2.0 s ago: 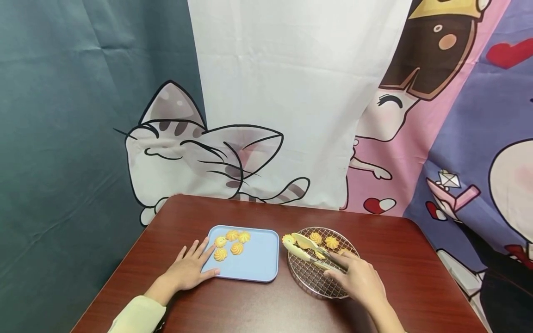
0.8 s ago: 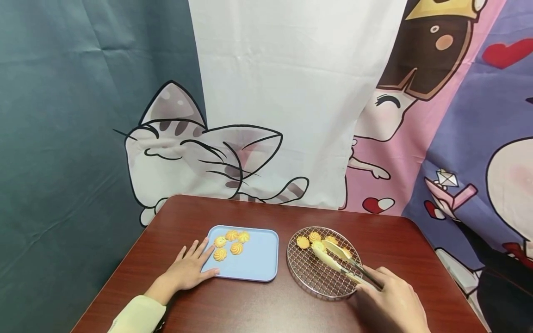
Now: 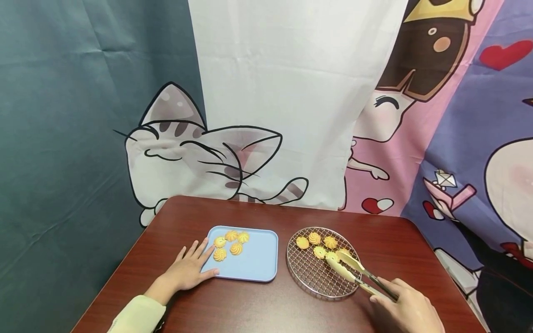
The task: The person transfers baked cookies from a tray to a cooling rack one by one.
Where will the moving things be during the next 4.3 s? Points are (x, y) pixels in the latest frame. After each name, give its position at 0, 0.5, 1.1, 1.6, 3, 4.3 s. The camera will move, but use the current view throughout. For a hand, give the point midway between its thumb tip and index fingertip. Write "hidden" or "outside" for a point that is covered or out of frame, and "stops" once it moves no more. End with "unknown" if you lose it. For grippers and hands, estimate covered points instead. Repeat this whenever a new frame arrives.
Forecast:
metal tongs with pale yellow tips: (361, 276) (362, 279) (362, 281) (357, 278) (307, 254) (274, 243)
right hand: (375, 292) (376, 295) (376, 297) (371, 293) (319, 261) (281, 248)

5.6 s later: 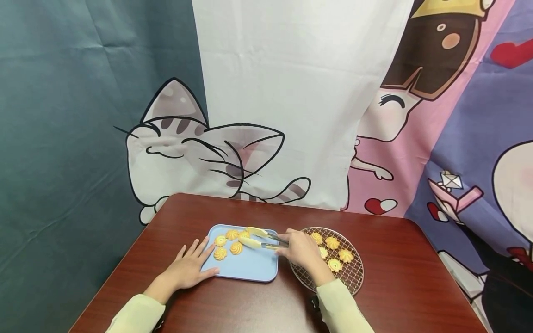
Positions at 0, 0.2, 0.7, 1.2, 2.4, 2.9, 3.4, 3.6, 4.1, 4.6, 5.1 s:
metal tongs with pale yellow tips: (266, 240) (266, 240) (272, 241) (284, 244) (312, 249) (320, 253) (329, 256) (331, 256) (320, 255) (300, 253) (282, 253)
pale yellow swirl cookie: (244, 236) (244, 236) (247, 235) (258, 235) (285, 236) (291, 241) (299, 255) stops
right hand: (274, 246) (275, 246) (280, 247) (293, 250) (323, 258) (330, 262) (340, 266) (342, 266) (331, 265) (311, 261) (293, 259)

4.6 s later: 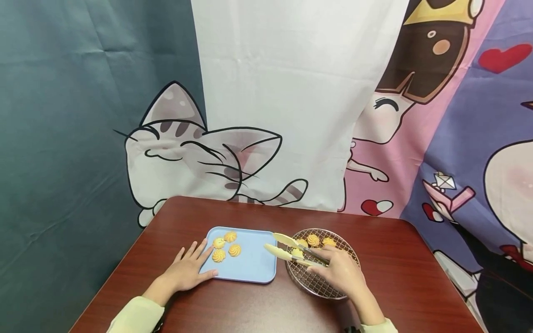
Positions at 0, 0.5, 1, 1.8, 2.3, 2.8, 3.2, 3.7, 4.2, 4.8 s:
metal tongs with pale yellow tips: (298, 253) (280, 253) (268, 255) (257, 256) (258, 255) (263, 254) (274, 256) (291, 258) (311, 263) (326, 269)
golden swirl cookie: (235, 251) (235, 251) (235, 251) (235, 251) (236, 248) (240, 246) (250, 246) (266, 246) (284, 248) (298, 254)
right hand: (309, 261) (291, 259) (278, 260) (268, 261) (268, 260) (273, 261) (285, 264) (303, 268) (323, 273) (340, 281)

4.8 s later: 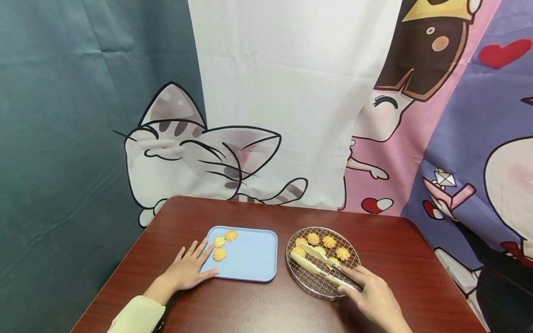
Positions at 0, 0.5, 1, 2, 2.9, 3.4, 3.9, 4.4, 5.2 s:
metal tongs with pale yellow tips: (326, 267) (335, 271) (337, 273) (340, 276) (310, 260) (285, 256) (262, 258) (249, 261) (243, 262)
golden swirl cookie: (298, 253) (307, 256) (310, 259) (313, 264) stops
right hand: (340, 279) (348, 285) (351, 288) (354, 291) (323, 269) (297, 263) (274, 264) (261, 266) (254, 267)

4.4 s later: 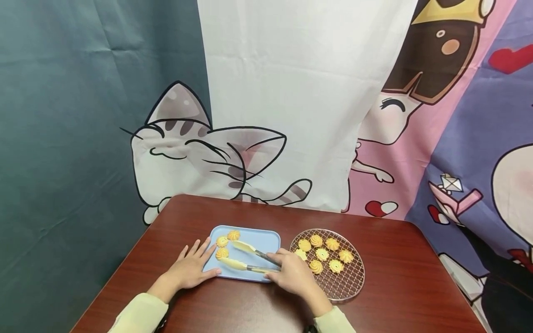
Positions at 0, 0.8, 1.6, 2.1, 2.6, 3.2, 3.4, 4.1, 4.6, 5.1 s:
metal tongs with pale yellow tips: (252, 261) (246, 262) (246, 261) (252, 259) (267, 260) (290, 264) (299, 266) (329, 271) (347, 282) (357, 293)
golden swirl cookie: (222, 253) (222, 253) (224, 252) (229, 250) (242, 249) (263, 250) (273, 251) (300, 255) (316, 262) (326, 269)
right hand: (264, 266) (257, 267) (257, 267) (263, 265) (279, 268) (303, 274) (312, 276) (343, 285) (359, 297) (369, 308)

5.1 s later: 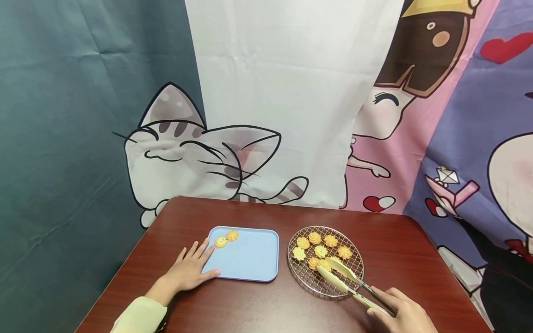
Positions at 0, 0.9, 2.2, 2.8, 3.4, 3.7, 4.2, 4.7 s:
metal tongs with pale yellow tips: (356, 289) (362, 293) (334, 274) (302, 259) (277, 250) (271, 249) (262, 244) (257, 242)
right hand: (368, 304) (376, 309) (347, 285) (313, 267) (288, 258) (280, 255) (272, 251) (266, 248)

